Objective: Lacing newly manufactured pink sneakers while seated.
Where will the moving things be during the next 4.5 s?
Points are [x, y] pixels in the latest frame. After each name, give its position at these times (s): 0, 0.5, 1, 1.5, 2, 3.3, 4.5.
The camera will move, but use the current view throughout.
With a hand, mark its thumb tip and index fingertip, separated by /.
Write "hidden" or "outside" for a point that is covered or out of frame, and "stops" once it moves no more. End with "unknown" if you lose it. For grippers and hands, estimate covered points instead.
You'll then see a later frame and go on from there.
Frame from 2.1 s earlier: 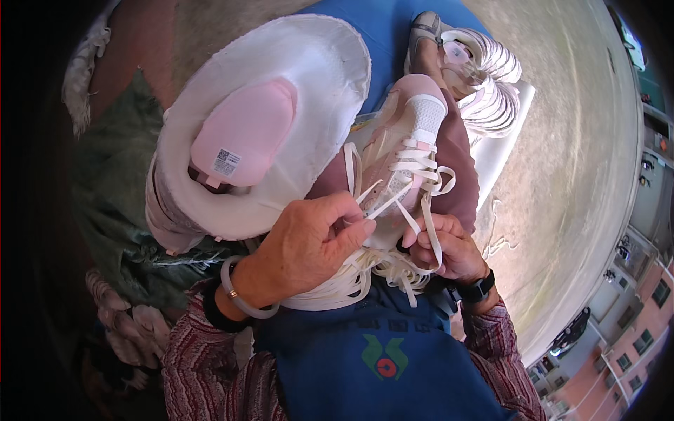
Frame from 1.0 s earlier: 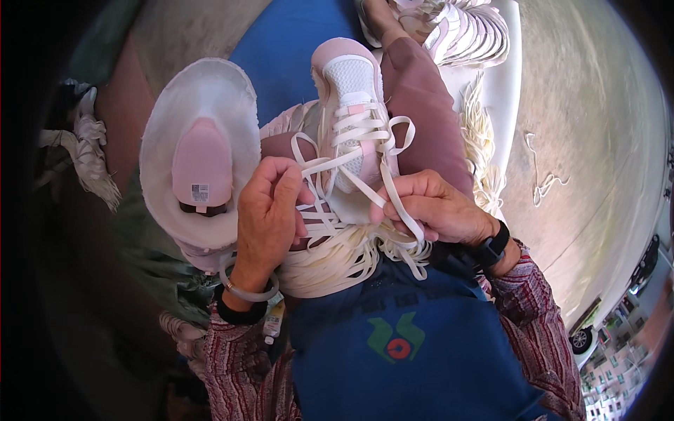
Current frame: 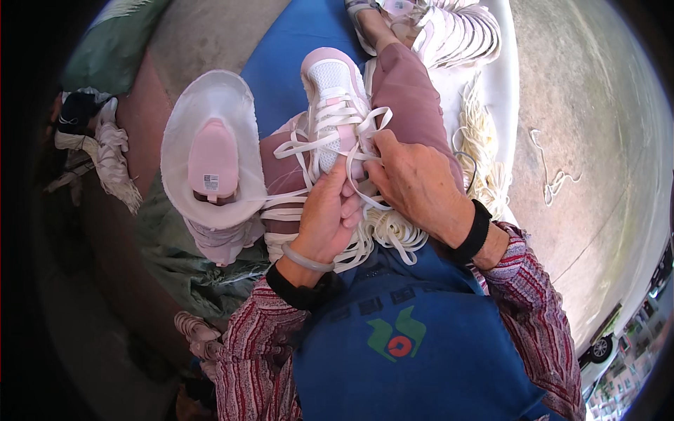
pink and white laced sneaker upper: [337, 118] [339, 119] [344, 116] [349, 118] [350, 123] [345, 138] [349, 130]
white flat shoelace: [339, 131] [344, 134] [351, 132] [353, 133] [353, 143] [345, 151] [350, 146]
left hand: [333, 162]/[352, 162] [332, 164]/[354, 158] [346, 163]/[370, 150] [345, 187]/[375, 197] [274, 194]/[290, 217] [125, 209]/[142, 239] [283, 186]/[290, 180]
right hand: [375, 166]/[385, 150] [388, 165]/[392, 159] [399, 172]/[401, 161] [382, 231]/[377, 224] [427, 177]/[428, 190] [448, 166]/[426, 169] [459, 211]/[451, 201]

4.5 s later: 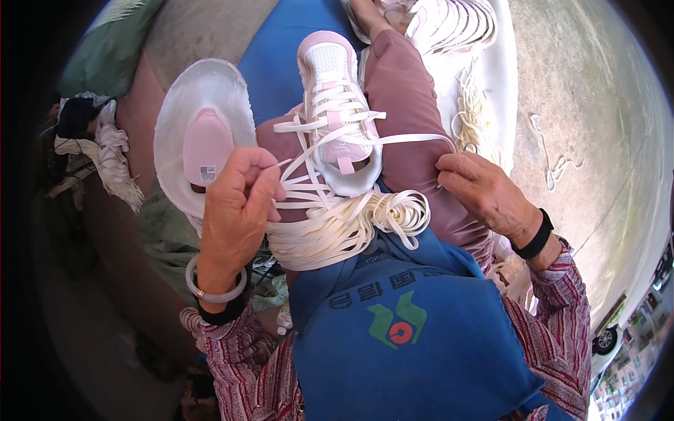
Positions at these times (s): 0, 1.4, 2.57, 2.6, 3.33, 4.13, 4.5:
pink and white laced sneaker upper: [337, 111] [333, 97] [333, 95] [332, 95] [331, 95] [331, 96] [336, 108]
white flat shoelace: [339, 126] [338, 106] [333, 107] [332, 107] [334, 107] [333, 111] [334, 124]
left hand: [272, 169]/[279, 163] [360, 139]/[361, 138] [361, 143]/[356, 139] [362, 144]/[357, 141] [365, 139]/[361, 143] [350, 147]/[343, 145] [290, 180]/[291, 181]
right hand: [455, 191]/[446, 181] [389, 134]/[385, 127] [385, 134]/[377, 123] [386, 133]/[377, 123] [383, 144]/[373, 129] [385, 145]/[375, 129] [388, 143]/[375, 130]

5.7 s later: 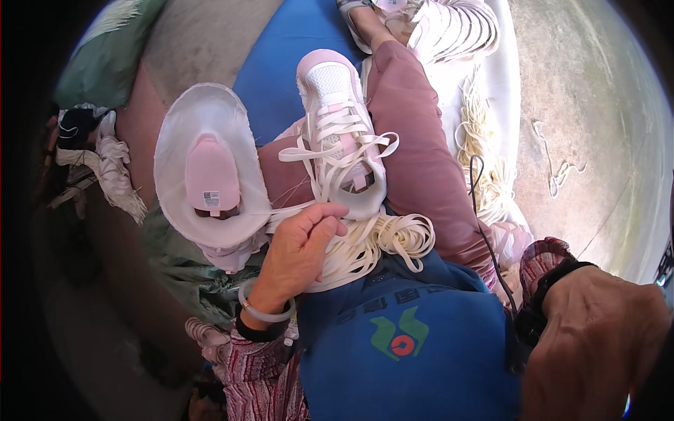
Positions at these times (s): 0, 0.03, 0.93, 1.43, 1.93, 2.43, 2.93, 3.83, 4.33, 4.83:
left hand: [334, 221]/[342, 211] [336, 222]/[342, 210] [338, 182]/[355, 181] [337, 188]/[364, 189] [338, 184]/[364, 186] [340, 187]/[361, 189] [341, 188]/[369, 184] stops
right hand: [632, 257]/[629, 295] [626, 251]/[624, 291] [379, 175]/[358, 145] [389, 185]/[385, 152] [377, 180]/[361, 132] [369, 187]/[350, 139] [382, 176]/[383, 139] [379, 180]/[370, 130] [383, 181]/[372, 133] [388, 186]/[371, 144]

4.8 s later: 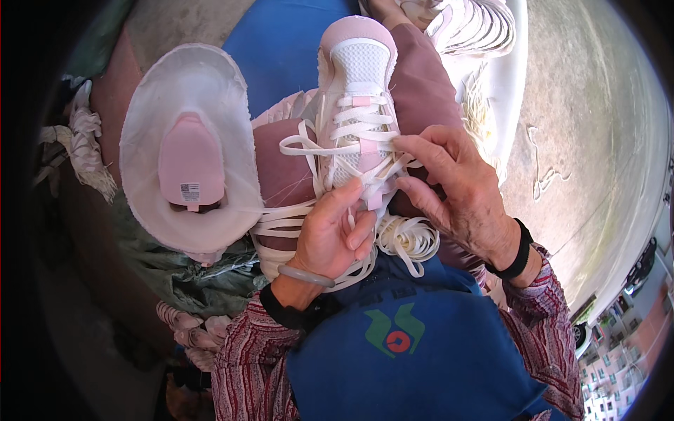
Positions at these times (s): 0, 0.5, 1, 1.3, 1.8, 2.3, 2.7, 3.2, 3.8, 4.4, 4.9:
right hand: [404, 189]/[396, 143] [414, 155]/[410, 127] [391, 154]/[386, 136] [395, 144]/[390, 131] [420, 132]/[416, 128] [420, 138]/[417, 132] [419, 143]/[415, 135] [405, 143]/[407, 126] [406, 141]/[411, 132] [393, 154]/[383, 134] [386, 167]/[375, 140]

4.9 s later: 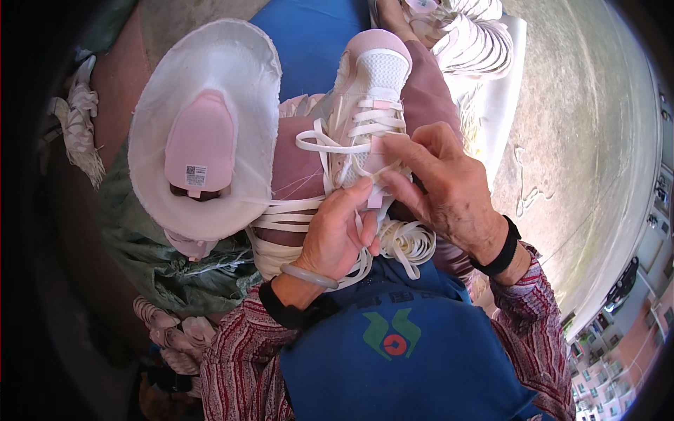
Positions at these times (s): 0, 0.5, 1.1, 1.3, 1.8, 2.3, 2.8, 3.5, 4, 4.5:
pink and white laced sneaker upper: [371, 116] [370, 119] [373, 130] [366, 135] [375, 126] [376, 132] [378, 134] [380, 152] [372, 137] [372, 140]
white flat shoelace: [365, 137] [369, 139] [376, 153] [366, 163] [375, 151] [378, 148] [375, 154] [376, 171] [372, 155] [372, 158]
left hand: [359, 177]/[384, 183] [354, 185]/[379, 183] [237, 240]/[258, 228] [181, 278]/[207, 260] [287, 237]/[286, 216] [298, 218]/[289, 200] [267, 195]/[259, 193] [107, 219]/[134, 266] [302, 216]/[306, 202] [306, 252]/[309, 244]
right hand: [395, 171]/[389, 144] [423, 153]/[421, 137] [396, 207]/[392, 194] [369, 226]/[365, 212] [371, 228]/[357, 195] [413, 201]/[412, 189] [380, 208]/[373, 196] [391, 215]/[389, 204] [408, 185]/[403, 170] [398, 194]/[394, 178]

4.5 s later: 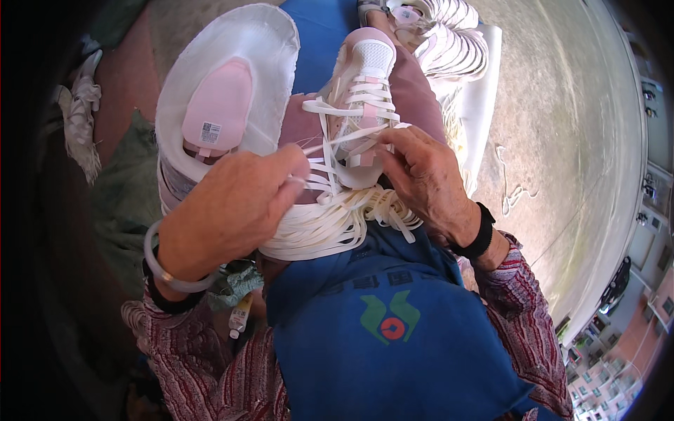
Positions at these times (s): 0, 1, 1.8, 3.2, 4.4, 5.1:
pink and white laced sneaker upper: [360, 103] [361, 105] [367, 90] [367, 100] stops
white flat shoelace: [360, 118] [360, 116] [365, 103] [370, 117] [365, 112] [363, 106]
left hand: [302, 190]/[305, 186] [317, 133]/[315, 126] [323, 119]/[324, 119] [333, 130]/[338, 115] [330, 107]/[313, 117] [320, 75]/[313, 88]
right hand: [384, 158]/[379, 143] [389, 151]/[389, 146] [348, 132]/[348, 130] [408, 152]/[415, 154] [407, 141]/[406, 137] [395, 129]/[392, 123]

